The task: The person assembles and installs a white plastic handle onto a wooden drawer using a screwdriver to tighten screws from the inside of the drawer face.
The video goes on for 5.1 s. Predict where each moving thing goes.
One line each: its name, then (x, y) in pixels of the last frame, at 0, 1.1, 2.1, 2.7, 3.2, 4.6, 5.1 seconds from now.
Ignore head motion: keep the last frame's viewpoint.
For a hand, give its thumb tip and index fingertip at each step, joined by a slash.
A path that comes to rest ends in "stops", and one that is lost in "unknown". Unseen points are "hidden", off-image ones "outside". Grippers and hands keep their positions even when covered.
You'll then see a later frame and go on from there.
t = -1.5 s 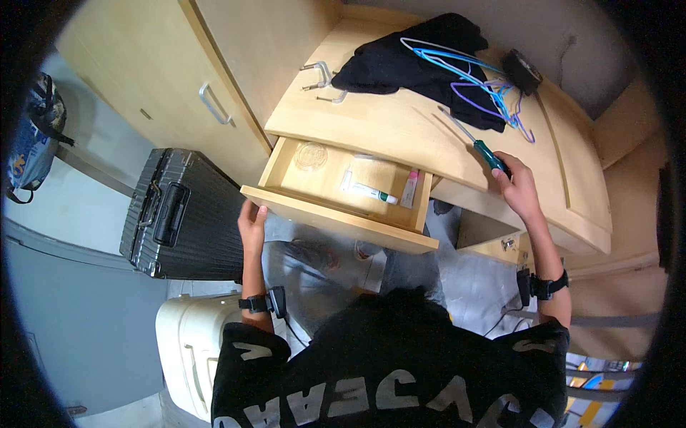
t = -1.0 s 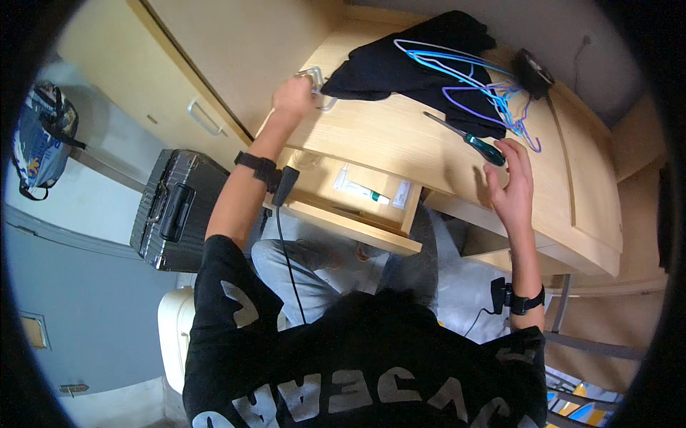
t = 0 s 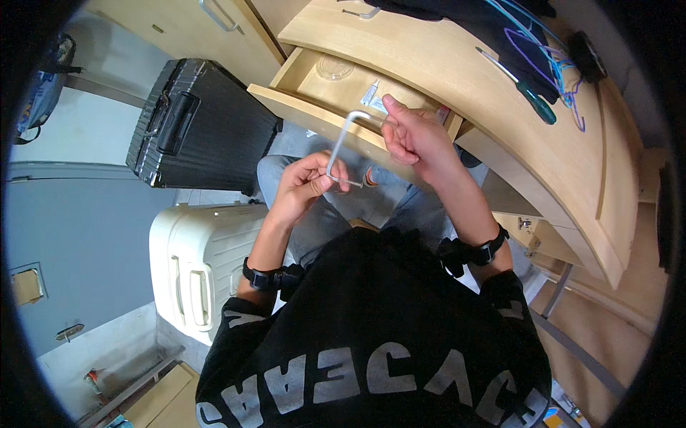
white plastic handle: (342, 137) (331, 156) (318, 159) (318, 154) (347, 95) (312, 115) (302, 126)
metal screw: (376, 119) (354, 148) (341, 147) (338, 141) (373, 82) hidden hidden
metal screw: (350, 183) (342, 203) (333, 206) (334, 202) (361, 152) (352, 135) (340, 146)
left hand: (332, 177)/(338, 175) (335, 169)/(338, 173) (324, 173)/(329, 179) (326, 168)/(331, 174) (352, 106)/(358, 118) (317, 103)/(330, 117) (306, 116)/(321, 129)
right hand: (389, 101)/(390, 139) (361, 147)/(360, 167) (348, 153)/(344, 149) (347, 134)/(344, 143) (385, 86)/(375, 96) (361, 132)/(368, 129) (351, 140)/(359, 138)

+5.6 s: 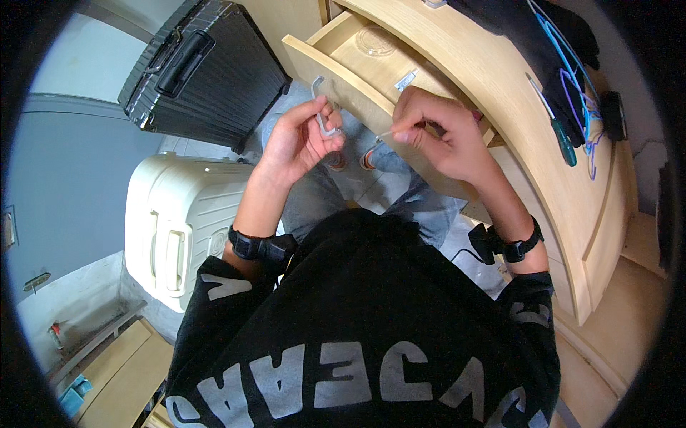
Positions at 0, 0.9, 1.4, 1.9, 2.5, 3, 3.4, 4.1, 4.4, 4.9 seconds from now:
white plastic handle: (318, 109) (276, 185) (270, 182) (268, 187) (286, 197) (286, 197) (286, 197) (286, 198) (287, 198) (311, 182)
metal screw: hidden hidden hidden hidden (360, 194) (364, 191) (368, 189) (356, 179) (351, 177) (371, 160)
metal screw: (384, 134) (320, 141) (311, 143) (315, 146) (315, 146) (315, 146) (315, 146) (315, 146) (315, 146) hidden
left hand: (318, 100)/(325, 116) (271, 171)/(284, 183) (266, 171)/(278, 182) (266, 178)/(276, 188) (285, 186)/(297, 199) (286, 186)/(298, 197) (287, 187)/(299, 196) (286, 188)/(303, 188) (287, 188)/(304, 190) (312, 169)/(321, 184)
right hand: (401, 129)/(406, 125) (324, 132)/(323, 134) (313, 135)/(320, 134) (352, 157)/(351, 165) (356, 182)/(352, 178) (373, 187)/(371, 182) (377, 185)/(374, 180) (358, 174)/(353, 168) (355, 171)/(354, 165) (377, 162)/(374, 161)

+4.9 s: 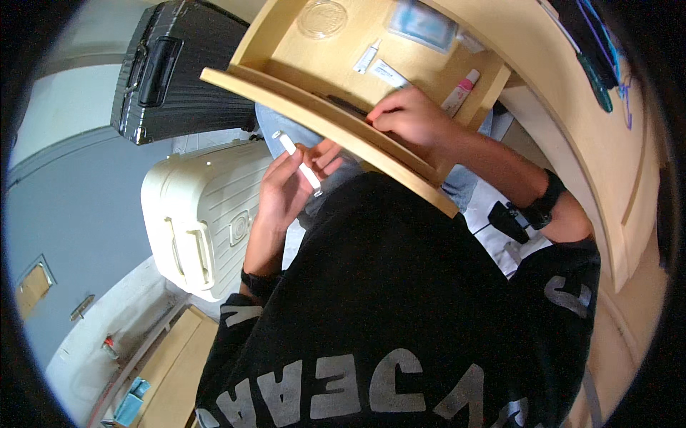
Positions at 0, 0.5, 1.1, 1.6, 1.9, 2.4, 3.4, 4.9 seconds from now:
white plastic handle: (298, 162) (310, 125) (318, 122) (322, 124) (322, 126) (326, 126) (326, 129) (324, 132)
left hand: (296, 147)/(309, 162) (299, 114)/(319, 111) (307, 108)/(315, 106) (311, 110)/(321, 107) (310, 112)/(320, 111) (317, 116)/(320, 117) (299, 110)/(314, 124) (298, 112)/(313, 124)
right hand: (374, 122)/(372, 120) (347, 58)/(340, 57) (343, 65)/(335, 64) (337, 69)/(330, 69) (335, 71)/(329, 70) (328, 72)/(327, 73) (330, 74)/(328, 72) (328, 78)/(324, 76)

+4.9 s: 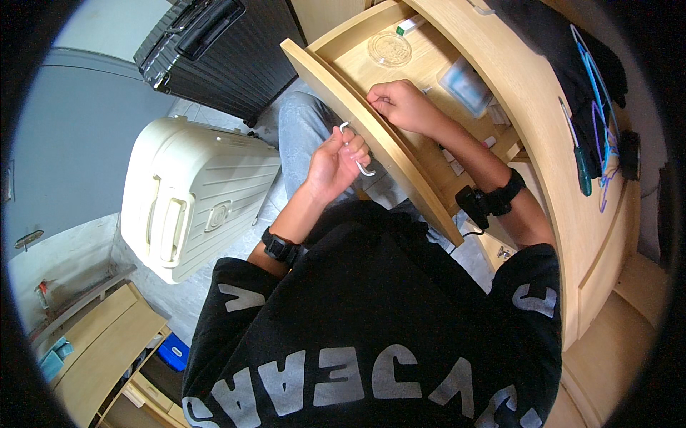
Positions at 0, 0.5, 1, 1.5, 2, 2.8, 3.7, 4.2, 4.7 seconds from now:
metal screw: hidden hidden hidden (388, 166) (388, 166) (388, 166) (388, 166) (403, 150) (404, 152)
left hand: (335, 123)/(346, 139) (339, 126)/(353, 141) (339, 125)/(356, 139) (339, 124)/(355, 139) (337, 125)/(356, 138) (337, 124)/(357, 139) (334, 128)/(357, 145) (367, 164)/(367, 155) (371, 168)/(366, 157)
right hand: (374, 104)/(370, 102) (371, 104)/(367, 104) (368, 100)/(366, 108) (369, 104)/(367, 109) (364, 103)/(362, 108) (368, 102)/(368, 112) (374, 102)/(382, 110) (405, 151)/(400, 148) (405, 154)/(400, 154)

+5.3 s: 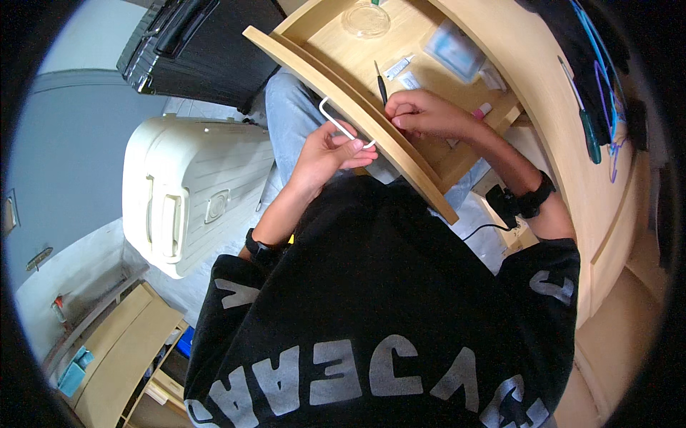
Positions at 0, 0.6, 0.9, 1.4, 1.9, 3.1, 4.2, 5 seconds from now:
white plastic handle: (341, 127) (335, 127) (324, 136) hidden hidden hidden hidden hidden
green-handled screwdriver: (583, 111) (583, 111) (583, 111) (583, 111) (583, 111) (575, 120) (357, 86) (351, 78)
wooden drawer: (389, 88) (396, 90) (391, 86) (367, 112) (369, 123) stops
left hand: (360, 140)/(358, 134) (355, 140)/(356, 129) (342, 149)/(343, 133) (315, 196)/(317, 179) (322, 190)/(330, 184) (229, 135)/(227, 125) (298, 110)/(297, 112) (366, 81)/(357, 77)
right hand: (392, 119)/(394, 125) (388, 122)/(395, 129) (374, 129)/(376, 138) (348, 165)/(345, 164) (349, 164)/(347, 164) (569, 140)/(574, 121) (388, 60)/(379, 57) (381, 45)/(377, 45)

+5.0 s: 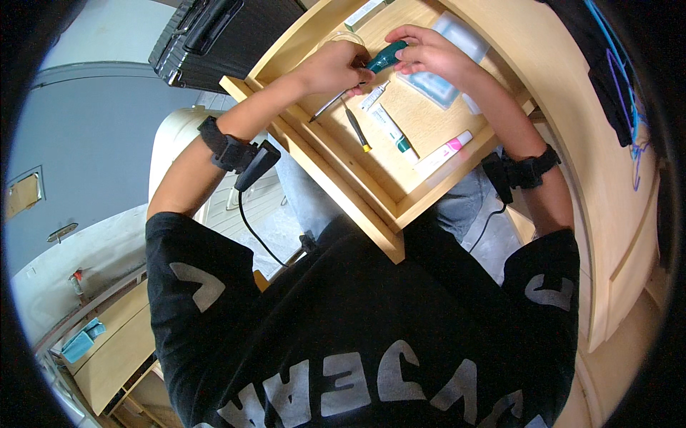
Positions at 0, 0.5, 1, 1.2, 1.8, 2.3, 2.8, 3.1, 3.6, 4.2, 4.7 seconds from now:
green-handled screwdriver: (362, 75) (359, 75) (361, 75) (355, 75) (358, 77) (357, 76) (359, 73) (356, 75) (372, 75) (406, 115) (404, 113)
left hand: (377, 78)/(368, 74) (386, 73)/(378, 67) (390, 69)/(382, 60) (380, 72)/(374, 58) (384, 74)/(382, 56) (386, 76)/(371, 70) (383, 63)/(383, 64) (378, 86)/(365, 71) (388, 69)/(387, 59) (386, 149)/(381, 149) (381, 145)/(376, 147)
right hand: (389, 42)/(388, 43) (383, 33)/(385, 44) (380, 31)/(380, 38) (379, 30)/(379, 37) (384, 46)/(385, 45) (377, 35)/(381, 47) (388, 48)/(382, 47) (385, 44)/(392, 53) (399, 40)/(397, 50) (430, 76)/(430, 84) (428, 77)/(429, 85)

